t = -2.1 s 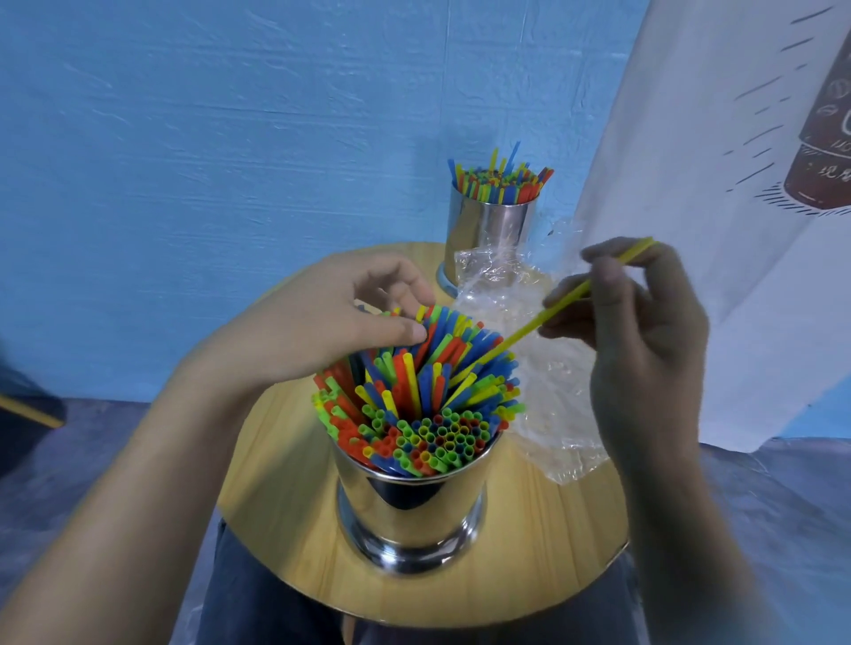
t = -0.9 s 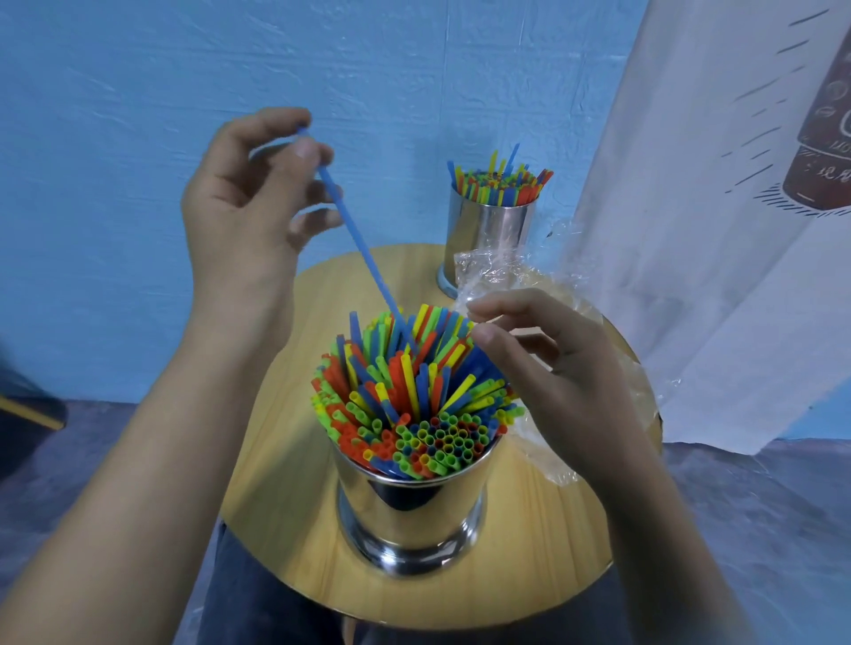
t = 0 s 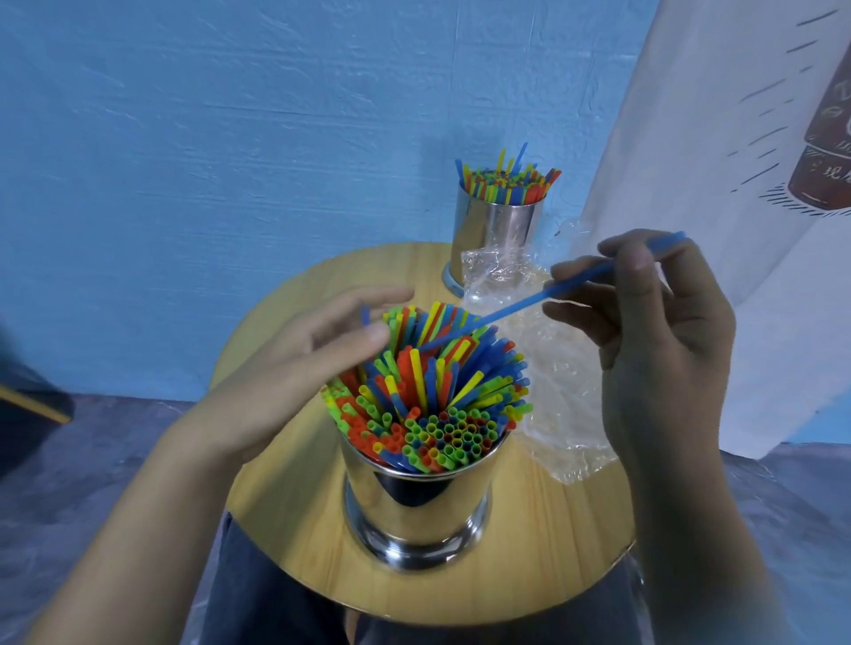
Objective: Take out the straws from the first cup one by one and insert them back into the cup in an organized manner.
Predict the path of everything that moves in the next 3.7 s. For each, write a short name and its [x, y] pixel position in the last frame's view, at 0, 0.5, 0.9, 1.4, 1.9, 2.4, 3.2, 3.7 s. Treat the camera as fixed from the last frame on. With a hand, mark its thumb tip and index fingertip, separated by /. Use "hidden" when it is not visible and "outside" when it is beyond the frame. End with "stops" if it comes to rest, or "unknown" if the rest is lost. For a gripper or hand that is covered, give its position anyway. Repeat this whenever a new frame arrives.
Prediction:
steel cup of colorful straws: [418, 480] [418, 480] [415, 494] stops
blue straw: hidden hidden hidden hidden hidden hidden [454, 319] [431, 315]
left hand: [390, 317]/[418, 294] [377, 322]/[401, 313] [385, 330]/[388, 316] [428, 318]/[438, 320] [443, 324]/[432, 330] [445, 331]/[451, 337] [455, 334]/[449, 332] [451, 291]/[444, 294]
right hand: [630, 249]/[601, 255] [482, 312]/[471, 320] [483, 318]/[454, 320] [468, 322]/[441, 338] [468, 324]/[447, 329] [464, 320]/[461, 322] [463, 317]/[462, 314] [467, 318]/[467, 302]

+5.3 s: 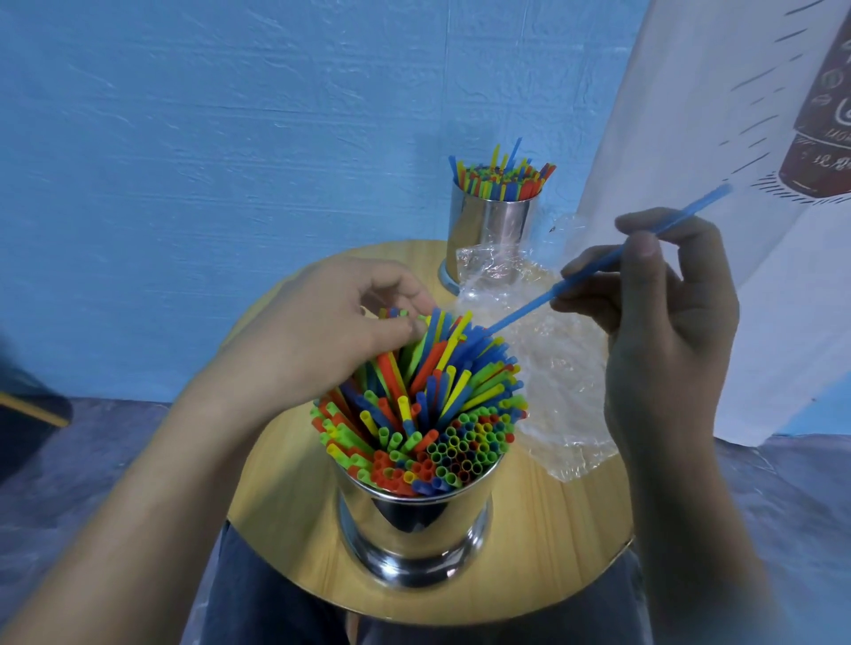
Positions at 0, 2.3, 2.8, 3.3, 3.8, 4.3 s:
yellow straw: hidden [603, 283] [604, 276] [582, 287] [559, 298] [537, 309]
left hand: [426, 324]/[435, 318] [452, 325]/[451, 321] [434, 286]/[442, 285] unknown
right hand: [643, 239]/[623, 239] [684, 241]/[653, 251] [695, 237]/[672, 228] unknown

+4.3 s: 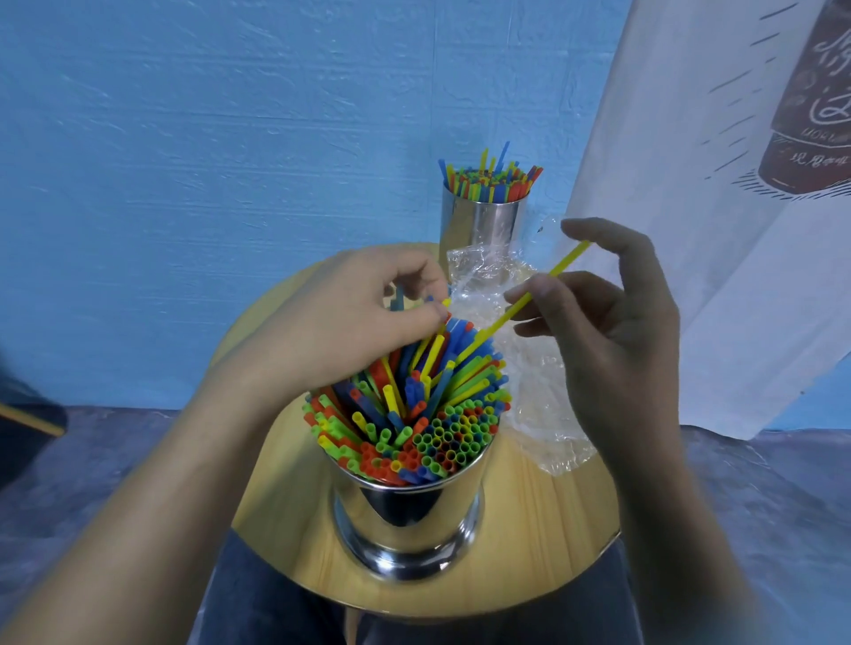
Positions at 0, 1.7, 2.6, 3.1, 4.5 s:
blue straw: hidden hidden [383, 203] [471, 229] [590, 274]
left hand: [449, 308]/[439, 310] [436, 311]/[441, 319] [264, 137]/[254, 136] [353, 219]/[347, 219] [434, 330]/[438, 328]
right hand: [540, 276]/[560, 237] [689, 243]/[652, 262] [472, 315]/[472, 299] [590, 262]/[590, 246] [659, 235]/[647, 225]

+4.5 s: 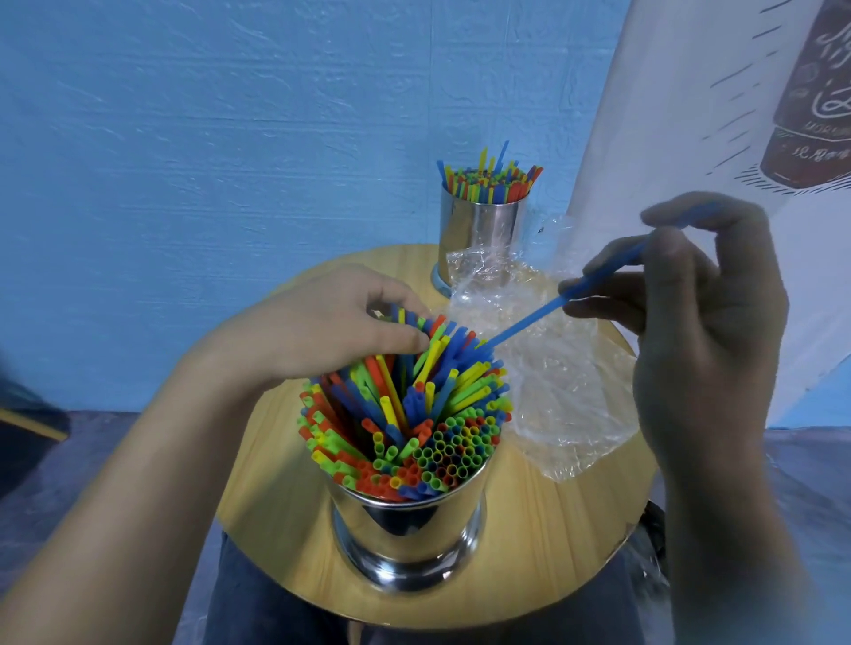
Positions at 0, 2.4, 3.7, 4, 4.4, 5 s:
blue straw: hidden hidden [380, 259] [350, 237] [407, 275] [585, 302]
left hand: [432, 337]/[437, 335] [429, 320]/[440, 331] [350, 176]/[338, 155] [226, 142]/[217, 143] [304, 213]/[299, 218] [425, 309]/[440, 282]
right hand: [663, 239]/[650, 229] [702, 249]/[672, 260] [465, 320]/[470, 320] [457, 328]/[459, 341] [499, 301]/[510, 291] [674, 248]/[660, 259]

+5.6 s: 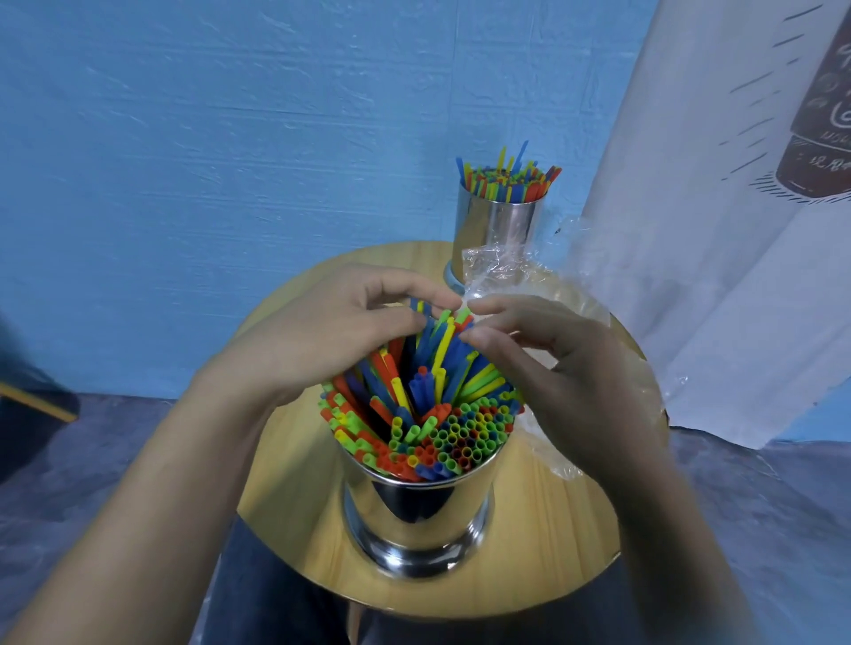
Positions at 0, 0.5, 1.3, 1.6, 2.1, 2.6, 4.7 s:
steel cup of colorful straws: [416, 491] [417, 495] [421, 526] stops
left hand: [418, 314]/[457, 308] [475, 363]/[477, 331] [461, 346]/[441, 343] [457, 333]/[446, 332] [463, 331]/[453, 329] [468, 339]/[469, 337] [426, 329]/[456, 326]
right hand: [473, 329]/[464, 337] [489, 331]/[465, 349] [472, 336]/[457, 346] [472, 326]/[469, 332] [475, 326]/[462, 307] [473, 330]/[474, 328] [661, 248]/[638, 278]

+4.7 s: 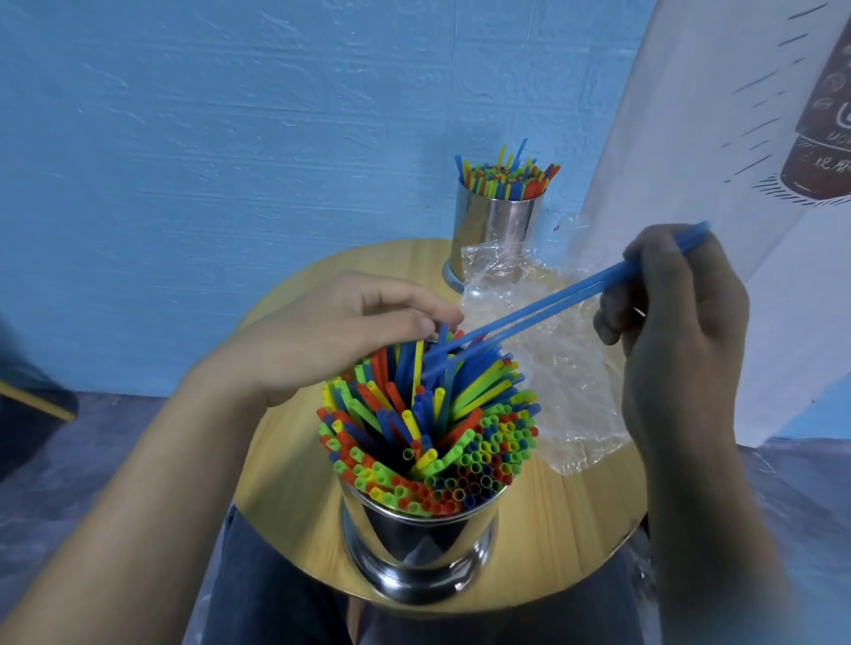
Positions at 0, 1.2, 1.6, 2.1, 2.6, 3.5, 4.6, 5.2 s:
steel cup of colorful straws: [420, 520] [421, 520] [417, 517] [404, 514] [403, 508] [412, 479] stops
left hand: [425, 325]/[456, 322] [429, 319]/[461, 326] [425, 321]/[458, 328] [432, 323]/[446, 332] [433, 335]/[432, 339] [442, 328]/[441, 312] [453, 309]/[442, 298] [439, 335]/[433, 326]
right hand: [658, 244]/[636, 273] [452, 343]/[452, 352] [489, 337]/[484, 336] [495, 330]/[464, 342] [494, 335]/[457, 341] [500, 302]/[461, 311] [502, 320]/[476, 321] [509, 312]/[479, 323]

